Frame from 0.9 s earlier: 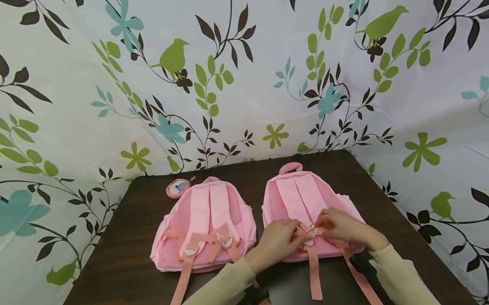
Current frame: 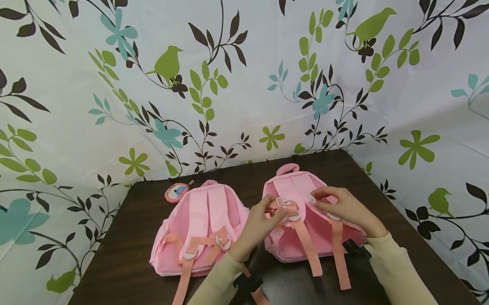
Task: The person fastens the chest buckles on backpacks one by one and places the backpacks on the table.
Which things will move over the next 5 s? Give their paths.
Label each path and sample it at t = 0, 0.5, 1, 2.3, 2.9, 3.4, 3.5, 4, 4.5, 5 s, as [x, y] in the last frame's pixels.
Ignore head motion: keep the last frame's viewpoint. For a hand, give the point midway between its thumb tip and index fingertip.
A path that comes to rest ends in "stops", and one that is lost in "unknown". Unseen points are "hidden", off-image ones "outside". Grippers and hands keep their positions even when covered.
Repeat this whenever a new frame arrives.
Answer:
left hand: [285, 210] [279, 203] [280, 196] [281, 198] [282, 199] [283, 200] [284, 200] [286, 201] [295, 210] [295, 224]
right hand: [313, 203] [303, 201] [293, 197] [292, 199] [292, 201] [291, 202] [292, 203] [291, 204] [299, 210] [303, 223]

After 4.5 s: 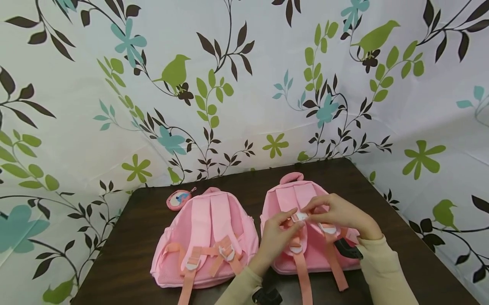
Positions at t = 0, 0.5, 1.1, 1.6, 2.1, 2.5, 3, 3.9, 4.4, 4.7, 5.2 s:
left hand: [301, 220] [301, 234] [248, 221] [204, 224] [196, 235] [202, 252] [204, 266] [215, 254] [207, 246] [198, 243] [196, 243]
right hand: [305, 220] [309, 233] [283, 223] [248, 225] [228, 240] [225, 259] [221, 266] [222, 263] [225, 261] [225, 258] [220, 254]

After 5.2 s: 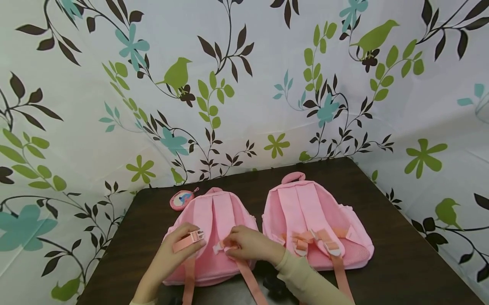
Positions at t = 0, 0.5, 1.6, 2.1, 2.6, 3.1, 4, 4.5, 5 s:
left hand: [198, 241] [197, 222] [218, 211] [219, 215] [218, 220] [221, 218] [223, 221] [216, 233] [212, 254]
right hand: [222, 252] [220, 253] [227, 210] [226, 213] [224, 217] [226, 215] [224, 217] [222, 229] [220, 253]

